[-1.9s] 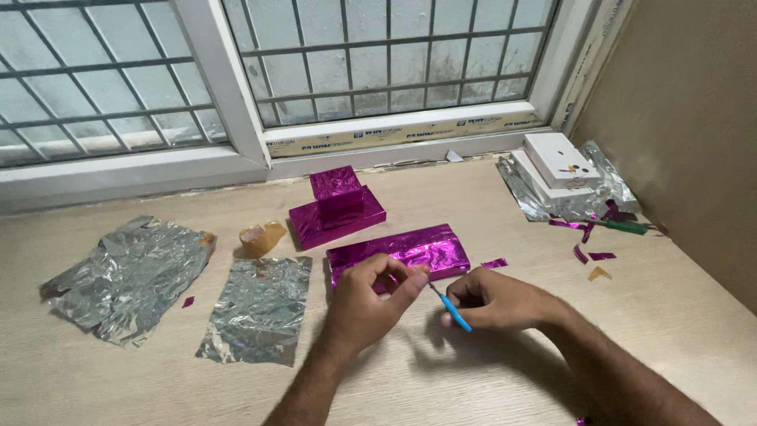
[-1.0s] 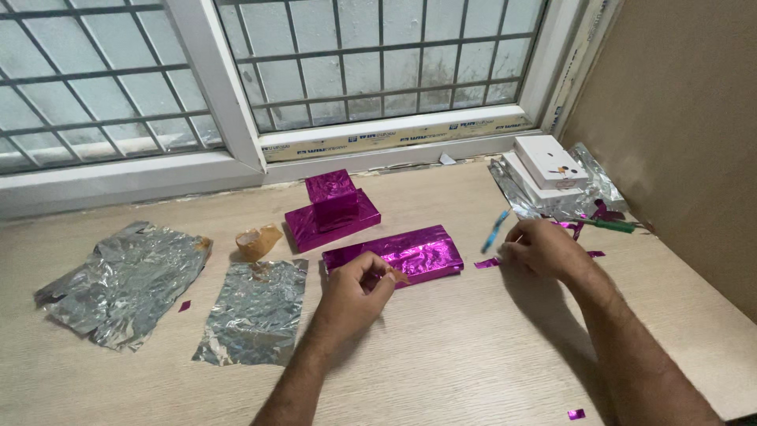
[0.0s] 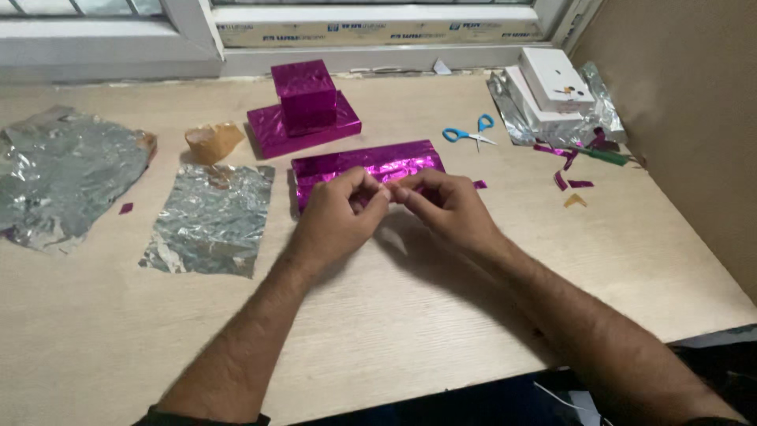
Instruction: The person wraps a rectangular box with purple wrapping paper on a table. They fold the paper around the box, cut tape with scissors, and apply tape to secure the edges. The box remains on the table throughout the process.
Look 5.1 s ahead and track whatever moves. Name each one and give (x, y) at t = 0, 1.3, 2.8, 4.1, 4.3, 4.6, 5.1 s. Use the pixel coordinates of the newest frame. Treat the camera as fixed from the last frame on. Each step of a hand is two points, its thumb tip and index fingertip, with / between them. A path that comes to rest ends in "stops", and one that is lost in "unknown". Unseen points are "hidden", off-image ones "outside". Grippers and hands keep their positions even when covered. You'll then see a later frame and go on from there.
small piece of brown tape: (392, 188) (375, 173) (400, 199) hidden hidden hidden hidden
left hand: (388, 195)/(382, 200) (371, 179)/(371, 183) (397, 207)/(391, 209) (353, 187)/(338, 156) (370, 212)/(359, 155) (372, 212)/(373, 183) (370, 209)/(369, 185)
right hand: (404, 193)/(393, 191) (428, 208)/(425, 195) (412, 196)/(407, 203) (417, 204)/(412, 198) (408, 214)/(407, 209) (416, 212)/(410, 198) (404, 236)/(409, 231)

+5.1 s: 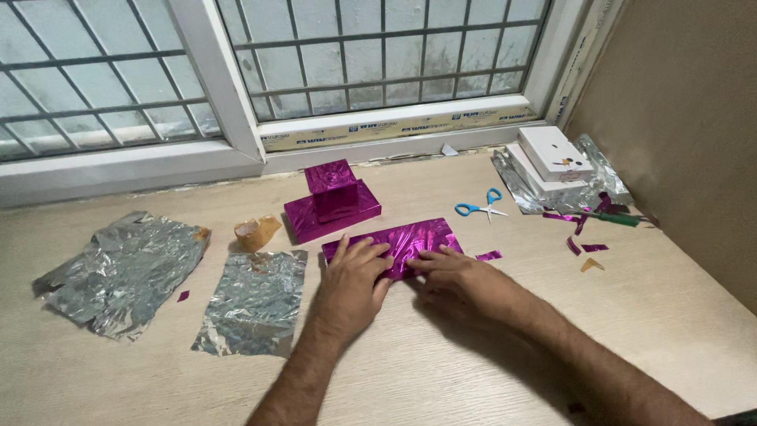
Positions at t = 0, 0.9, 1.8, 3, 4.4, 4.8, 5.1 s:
left hand: (392, 282)/(389, 261) (403, 282)/(392, 258) (401, 281)/(378, 219) (400, 279)/(375, 230) (400, 279)/(375, 215) (401, 280)/(373, 218) (401, 278)/(372, 221)
right hand: (425, 306)/(430, 301) (430, 310)/(425, 299) (414, 262)/(410, 252) (411, 290)/(403, 278) (415, 282)/(412, 267) stops

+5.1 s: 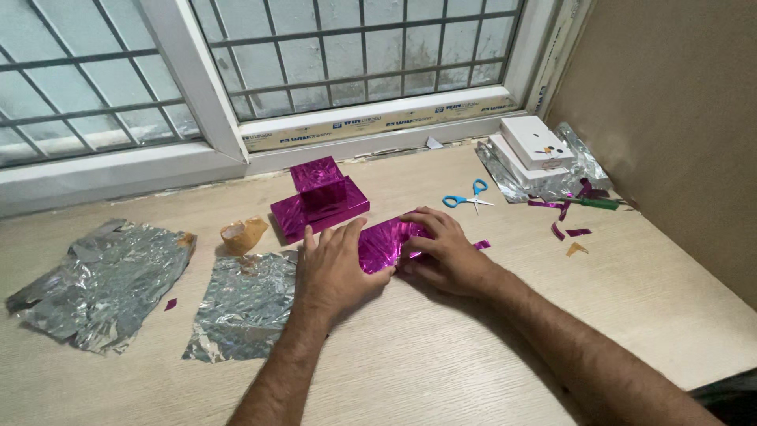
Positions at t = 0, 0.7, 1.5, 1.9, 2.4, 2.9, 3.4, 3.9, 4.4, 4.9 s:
right hand: (403, 273)/(401, 257) (407, 266)/(400, 248) (399, 272)/(397, 258) (451, 270)/(441, 266) (453, 289)/(448, 284) (448, 295)/(446, 293) (449, 285)/(450, 284) (446, 238)/(444, 232) (448, 293)/(446, 286) (444, 277)/(437, 281)

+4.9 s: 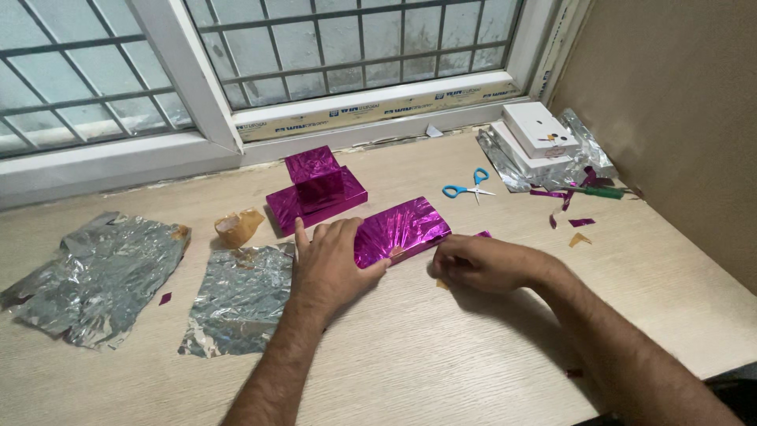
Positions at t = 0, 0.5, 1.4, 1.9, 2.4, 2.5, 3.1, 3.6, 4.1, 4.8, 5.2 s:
left hand: (388, 266)/(356, 218) (388, 267)/(357, 220) (387, 267)/(356, 220) (386, 268)/(355, 222) (384, 270)/(354, 215) (384, 270)/(352, 215) (424, 250)/(399, 218) (429, 251)/(401, 222) (425, 257)/(403, 225) stops
right hand: (443, 270)/(436, 274) (449, 275)/(437, 275) (443, 286)/(444, 281) (446, 274)/(450, 277) (446, 241)/(440, 238) (445, 238)/(441, 231) (445, 230)/(445, 220) (439, 233)/(438, 223) (433, 246)/(432, 234) (431, 248)/(427, 236) (434, 254)/(428, 243)

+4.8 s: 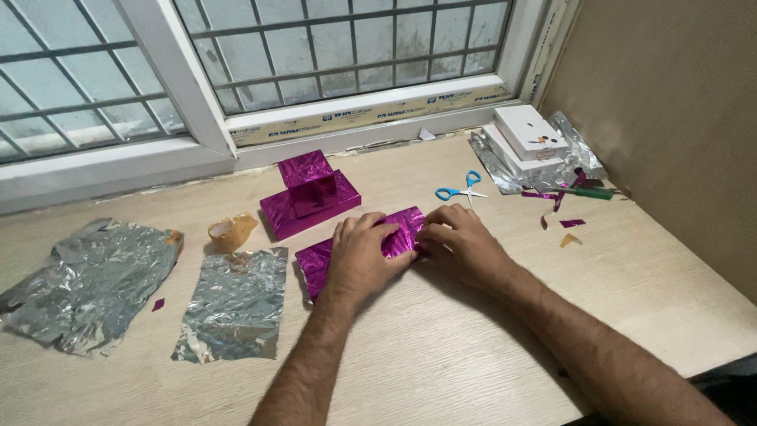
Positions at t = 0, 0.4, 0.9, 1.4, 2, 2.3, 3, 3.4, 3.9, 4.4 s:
left hand: (415, 259)/(394, 229) (415, 260)/(394, 228) (417, 259)/(394, 229) (414, 260)/(392, 229) (412, 256)/(393, 227) (414, 257)/(393, 227) (413, 260)/(386, 231) (373, 263)/(345, 221) (370, 324)/(340, 250) (348, 299)/(339, 273)
right hand: (424, 251)/(419, 240) (427, 258)/(421, 247) (434, 263)/(424, 252) (422, 258)/(415, 243) (412, 259)/(415, 247) (415, 259)/(414, 243) (419, 258)/(411, 231) (436, 237)/(430, 226) (439, 231)/(435, 223) (464, 205)/(459, 193)

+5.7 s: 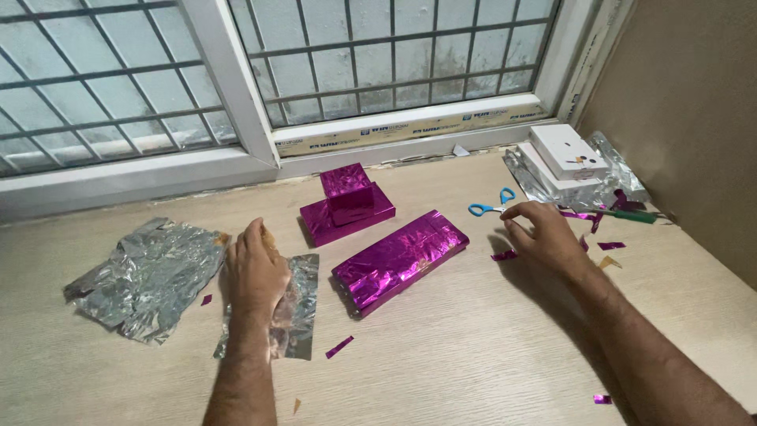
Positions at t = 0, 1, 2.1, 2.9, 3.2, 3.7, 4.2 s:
blue-handled scissors: (493, 206) (493, 206) (493, 236) (497, 249) (500, 258) (489, 249) (447, 308)
brown tape roll: (267, 240) (425, 295) (417, 285) (409, 285) (409, 281) (398, 270) (405, 272)
left hand: (274, 246)/(255, 217) (422, 293)/(425, 256) (406, 287)/(417, 264) (402, 285)/(413, 265) (402, 280)/(411, 258) (384, 269)/(392, 245) (385, 266)/(390, 235)
right hand: (504, 225)/(503, 219) (450, 266)/(448, 262) (513, 238)/(510, 221) (511, 256)/(519, 246) (519, 263)/(518, 252) (487, 266)/(486, 273) (451, 324)/(458, 339)

